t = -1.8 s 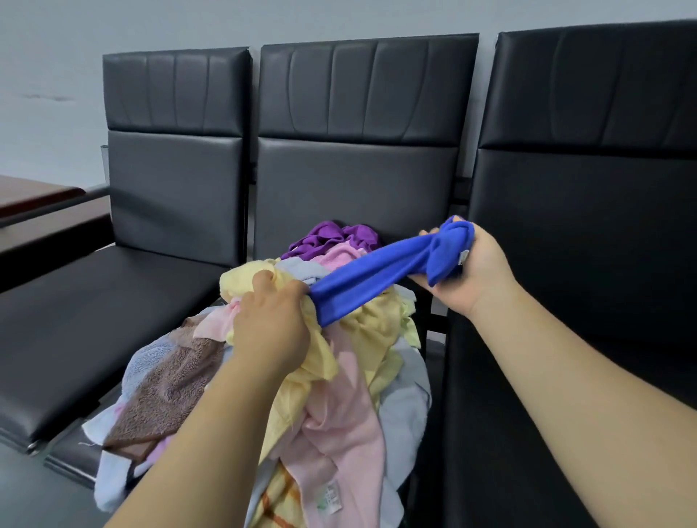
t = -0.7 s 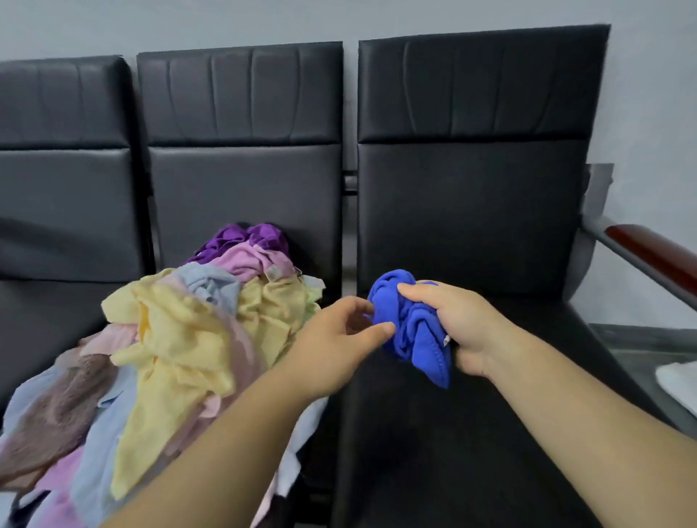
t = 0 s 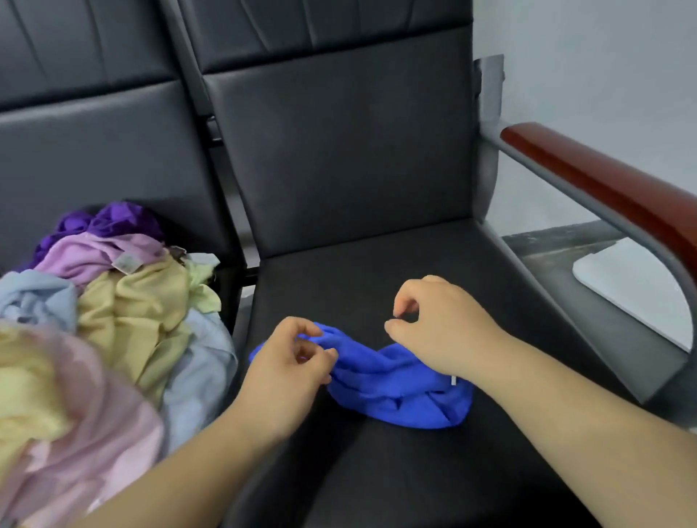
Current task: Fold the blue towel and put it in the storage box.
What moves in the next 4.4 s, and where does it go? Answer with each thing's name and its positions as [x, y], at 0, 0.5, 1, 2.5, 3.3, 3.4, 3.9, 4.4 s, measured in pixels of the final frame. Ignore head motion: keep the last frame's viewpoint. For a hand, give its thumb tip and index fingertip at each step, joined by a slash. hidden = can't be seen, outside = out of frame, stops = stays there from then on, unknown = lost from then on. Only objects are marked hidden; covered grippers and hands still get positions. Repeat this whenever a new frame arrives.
blue towel: [381, 381] [385, 384] [366, 389] [342, 277] [348, 380] [352, 379] [350, 364] [346, 354]
left hand: [333, 353]/[324, 340] [340, 373]/[333, 359] [338, 367]/[334, 372] [234, 276]/[226, 274] [256, 387]/[247, 388] [259, 366]/[252, 369] [248, 325]/[250, 339] [246, 310]/[245, 329]
right hand: [387, 323]/[394, 317] [400, 334]/[397, 335] [363, 374]/[367, 361] [397, 222]/[395, 219] [442, 331]/[438, 331] [441, 329]/[440, 331] [425, 301]/[431, 308] [421, 287]/[427, 292]

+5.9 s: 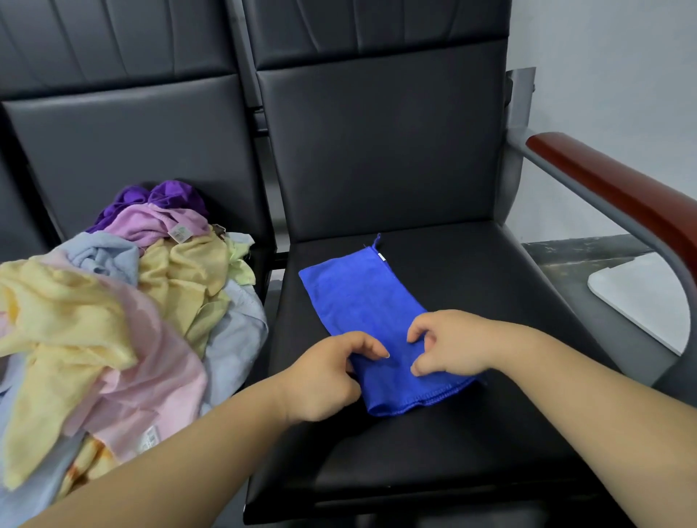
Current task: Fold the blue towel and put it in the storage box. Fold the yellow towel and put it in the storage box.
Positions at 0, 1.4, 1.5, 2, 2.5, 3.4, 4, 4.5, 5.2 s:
blue towel: [376, 324] [361, 335] [363, 336] [358, 334] [356, 329] outside outside outside hidden
left hand: [344, 385]/[381, 362] [294, 306]/[290, 307] [306, 307]/[294, 296] [345, 351]/[327, 314] [328, 330]/[294, 321] outside outside outside [193, 272]/[185, 251]
right hand: [412, 371]/[409, 343] [388, 280]/[398, 262] [393, 287]/[397, 275] [383, 315]/[393, 302] [388, 307]/[415, 302] outside outside outside [248, 261]/[243, 255]

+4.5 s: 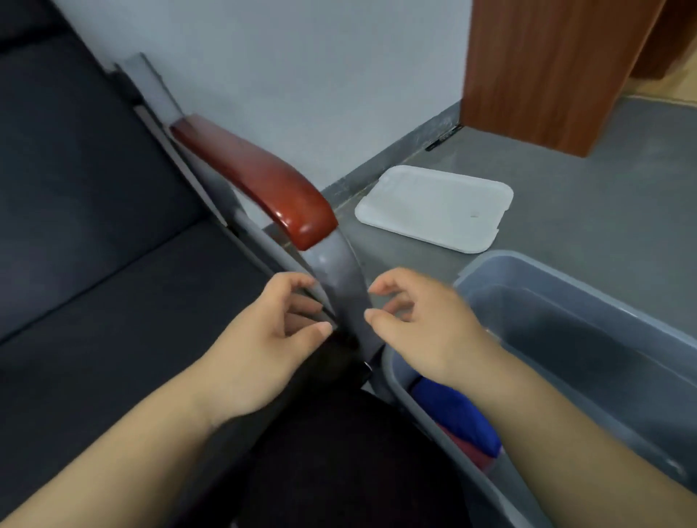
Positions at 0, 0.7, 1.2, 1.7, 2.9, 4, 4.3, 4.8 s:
left hand: [328, 326]/[321, 285] outside outside outside outside outside outside outside
right hand: [366, 310]/[367, 293] outside outside outside [11, 450]/[49, 396] outside outside outside

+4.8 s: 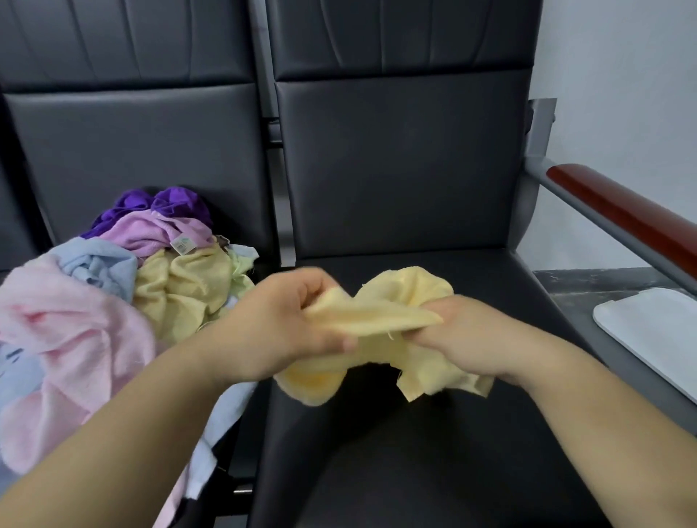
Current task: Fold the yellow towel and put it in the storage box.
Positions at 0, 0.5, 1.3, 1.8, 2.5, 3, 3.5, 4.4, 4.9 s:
yellow towel: [379, 330] [375, 329] [375, 329] [373, 333] [380, 335] [379, 324] [402, 322] [382, 372] [380, 427]
left hand: [355, 335]/[340, 319] [348, 337]/[332, 324] [326, 282]/[336, 278] [348, 297]/[352, 289] [338, 331]/[330, 322] [314, 334]/[308, 325] [323, 305]/[323, 268] [308, 406]/[290, 379] [338, 395]/[316, 394]
right hand: [398, 327]/[392, 337] [402, 320]/[401, 330] [410, 367]/[409, 355] [423, 340]/[432, 349] [412, 317]/[398, 299] [417, 306]/[407, 288] [477, 311]/[475, 285] [444, 387]/[455, 369] [468, 401]/[474, 393]

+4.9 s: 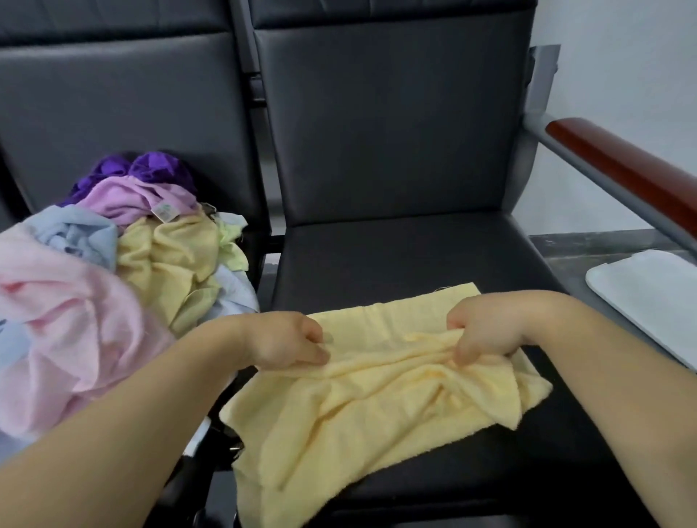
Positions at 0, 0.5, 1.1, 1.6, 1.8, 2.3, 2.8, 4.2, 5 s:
yellow towel: [370, 386] [376, 387] [380, 386] [380, 386] [380, 385] [377, 385] [378, 384] [375, 334] [376, 325]
left hand: [329, 357]/[307, 357] [317, 320]/[304, 331] [305, 321]/[299, 329] [308, 318]/[297, 328] [307, 315]/[295, 325] [304, 310]/[293, 321] [291, 321]/[275, 321] [236, 335]/[235, 333] [262, 280]/[268, 286]
right hand: [457, 361]/[463, 353] [465, 321]/[454, 309] [467, 297]/[461, 294] [485, 287]/[476, 287] [484, 289]/[476, 289] [476, 290]/[470, 285] [469, 292]/[476, 296] [494, 308]/[482, 298] [479, 270]/[476, 281]

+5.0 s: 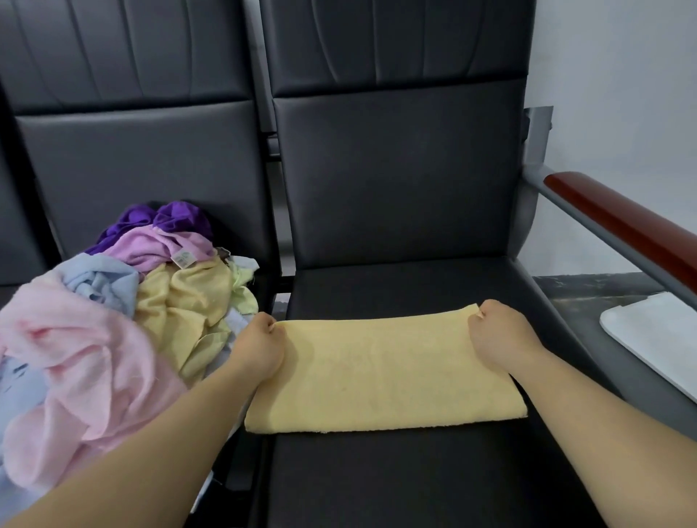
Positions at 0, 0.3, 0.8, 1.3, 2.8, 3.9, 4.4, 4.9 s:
yellow towel: [381, 372] [380, 374] [388, 374] [389, 381] [383, 387] [414, 325] outside outside
left hand: [271, 325]/[277, 331] [275, 327]/[275, 331] [367, 374]/[366, 363] [371, 395]/[366, 371] [314, 337]/[309, 339] [365, 300]/[367, 296] outside outside
right hand: [483, 318]/[481, 329] [474, 318]/[478, 330] [468, 353]/[458, 354] [451, 437]/[432, 423] [409, 335]/[409, 337] [454, 273]/[457, 275] outside outside

